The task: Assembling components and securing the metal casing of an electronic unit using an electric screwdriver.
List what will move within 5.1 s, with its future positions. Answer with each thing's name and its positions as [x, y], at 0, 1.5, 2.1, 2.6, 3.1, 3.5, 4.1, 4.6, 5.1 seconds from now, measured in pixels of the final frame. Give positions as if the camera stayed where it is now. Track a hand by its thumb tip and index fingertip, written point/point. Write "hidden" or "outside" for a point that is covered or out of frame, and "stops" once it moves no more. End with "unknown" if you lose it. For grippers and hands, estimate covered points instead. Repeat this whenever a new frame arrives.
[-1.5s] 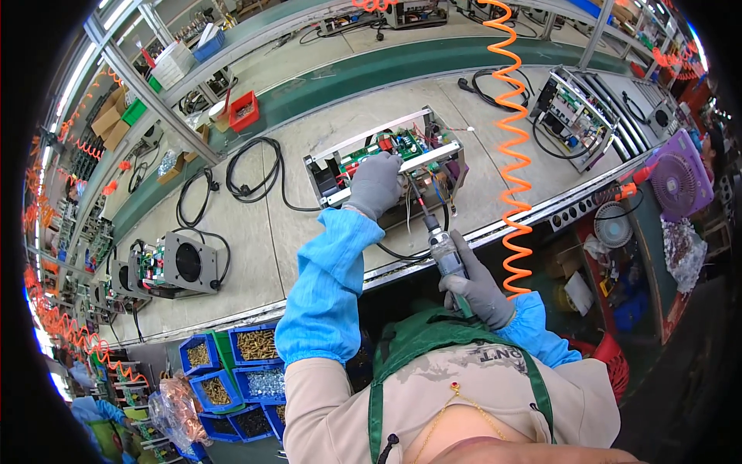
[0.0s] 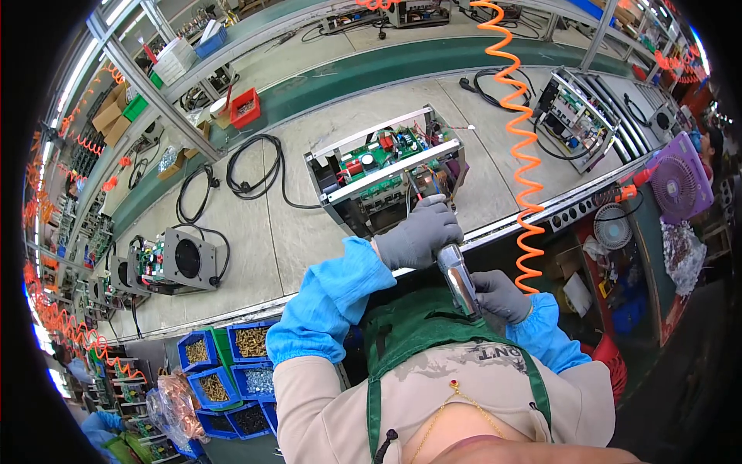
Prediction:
silver powered screwdriver: [454, 274] [451, 263] [439, 304] [430, 289] [452, 270] [431, 280] [429, 272] [467, 260] [465, 260]
left hand: [439, 254]/[457, 243] [400, 177]/[398, 163] [401, 178]/[400, 165] stops
right hand: [464, 303]/[455, 291] [463, 261]/[443, 258] [437, 302]/[438, 308] [439, 303]/[431, 307] [456, 269]/[451, 278] [436, 287]/[437, 284] [414, 257]/[416, 266] [463, 261]/[464, 276] [471, 289]/[467, 241]

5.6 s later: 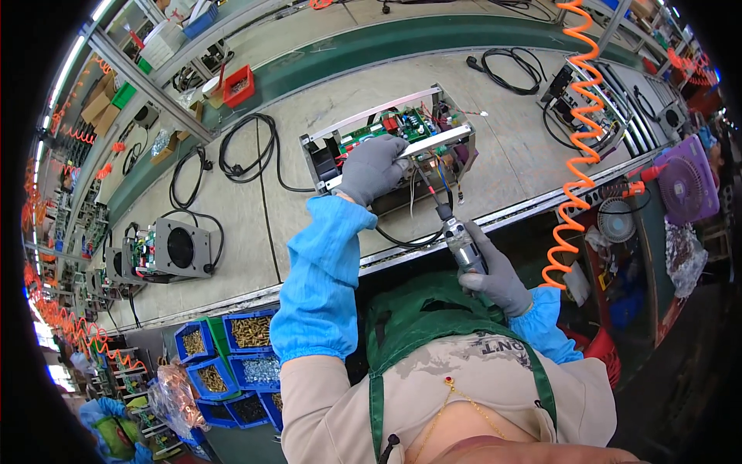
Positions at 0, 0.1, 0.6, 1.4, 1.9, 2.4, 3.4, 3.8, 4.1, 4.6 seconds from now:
left hand: [405, 162]/[403, 150] [405, 162]/[404, 150] [406, 161]/[404, 149] [403, 159]/[403, 146] [405, 160]/[404, 152] [401, 154]/[402, 143] [392, 166]/[397, 131] [343, 188]/[337, 173] stops
right hand: [465, 281]/[466, 226] [466, 281]/[466, 226] [461, 280]/[465, 225] [466, 271]/[463, 223] [470, 273]/[467, 221] [469, 269]/[463, 222] [460, 272]/[460, 221] [463, 269]/[461, 220] stops

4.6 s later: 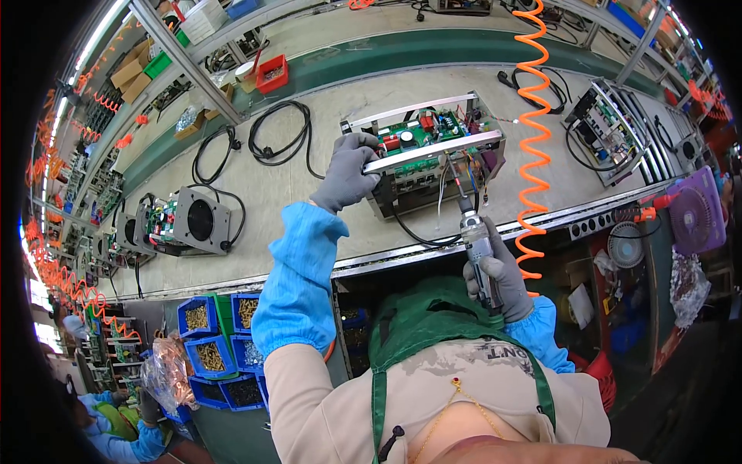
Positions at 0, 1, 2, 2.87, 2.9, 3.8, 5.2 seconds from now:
silver powered screwdriver: [478, 244] [475, 280] [470, 301] [476, 304] [478, 305] [444, 283] [448, 261]
left hand: [374, 177]/[374, 166] [259, 307]/[255, 304] [323, 274]/[321, 266] [385, 271]/[382, 256] [385, 272]/[382, 255] [284, 284]/[279, 280] [224, 300]/[222, 296]
right hand: [484, 262]/[484, 221] [499, 289]/[473, 276] [492, 328]/[462, 279] [500, 326]/[465, 281] [501, 326]/[464, 284] [463, 309]/[446, 264] [450, 293]/[453, 237]

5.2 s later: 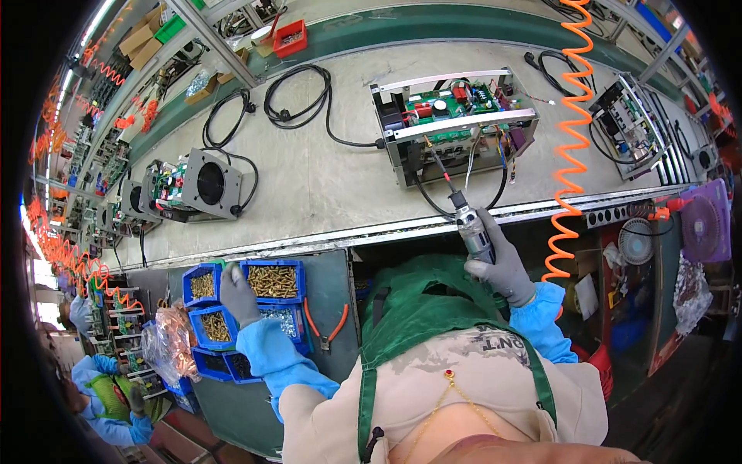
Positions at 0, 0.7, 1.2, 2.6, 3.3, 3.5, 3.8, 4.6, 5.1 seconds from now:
silver powered screwdriver: [473, 235] [453, 235] [452, 237] [450, 239] [450, 237] [449, 237] [456, 233] [443, 250] [437, 256]
left hand: [234, 267]/[232, 262] [412, 109]/[414, 115] [416, 129]/[424, 127] [448, 111]/[411, 130] [447, 95]/[417, 123] [440, 96]/[421, 117] [305, 134]/[310, 136] [262, 315]/[255, 313] [255, 363]/[249, 364]
right hand: [474, 268]/[479, 212] [462, 258]/[462, 214] [459, 262]/[464, 216] [449, 271]/[464, 216] [446, 266]/[463, 215] [445, 265]/[461, 214] [453, 264]/[469, 214] [455, 273]/[448, 229] [454, 280]/[439, 234]

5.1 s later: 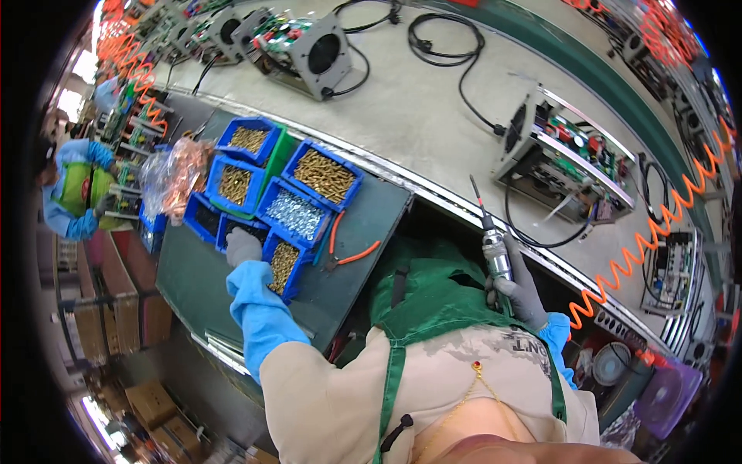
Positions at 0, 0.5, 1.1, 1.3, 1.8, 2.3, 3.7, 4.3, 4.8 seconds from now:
silver powered screwdriver: [497, 255] [524, 278] [549, 309] [556, 309] [649, 290] [697, 259] [710, 220] [710, 234] [711, 230]
open electronic unit with metal frame and green circuit board: [566, 157] [566, 157] [566, 157] [566, 157] [566, 157] [566, 157] [576, 159] [574, 157] [589, 155]
left hand: [247, 236]/[240, 233] [253, 223]/[248, 222] [370, 202]/[361, 191] [518, 244]/[515, 237] [613, 260]/[602, 266] [610, 166]/[607, 180] [589, 149]/[601, 150] [573, 139]/[598, 148] [615, 162]/[623, 162]
right hand: [500, 286]/[507, 239] [525, 303]/[531, 260] [540, 339]/[561, 289] [550, 337]/[570, 290] [662, 319]/[680, 283] [706, 259]/[719, 234] [722, 230]/[726, 207] [721, 246]/[727, 225] [720, 237]/[727, 214]

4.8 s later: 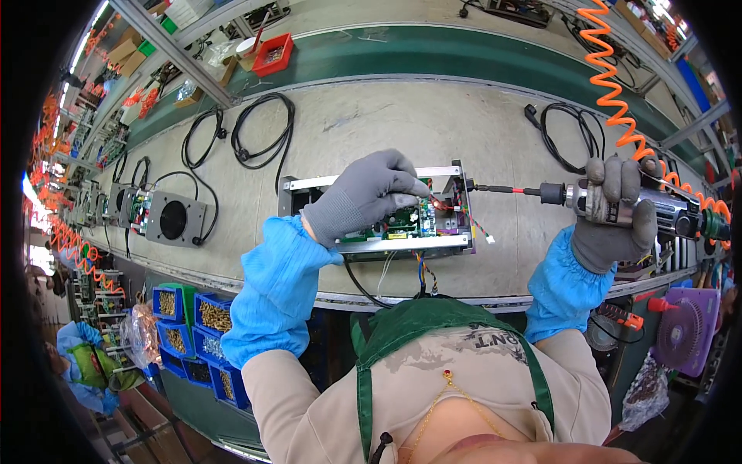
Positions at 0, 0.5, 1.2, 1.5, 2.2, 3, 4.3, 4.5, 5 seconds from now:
silver powered screwdriver: [624, 206] [612, 172] [571, 153] [557, 131] [541, 107] [566, 133] [522, 92] [528, 98] [537, 111]
left hand: [410, 200]/[427, 188] [445, 176]/[443, 171] [442, 176]/[439, 172] [446, 174]/[445, 164] [458, 178]/[459, 165] [450, 181]/[465, 160] [449, 187]/[442, 175] [413, 259]/[412, 237] [263, 320]/[258, 318]
right hand: [647, 210]/[653, 155] [608, 173]/[616, 109] [522, 150]/[527, 111] [494, 126]/[499, 90] [476, 114]/[478, 79] [525, 121]/[537, 72] [487, 91]/[484, 56] [503, 85]/[502, 37] [521, 94]/[511, 51]

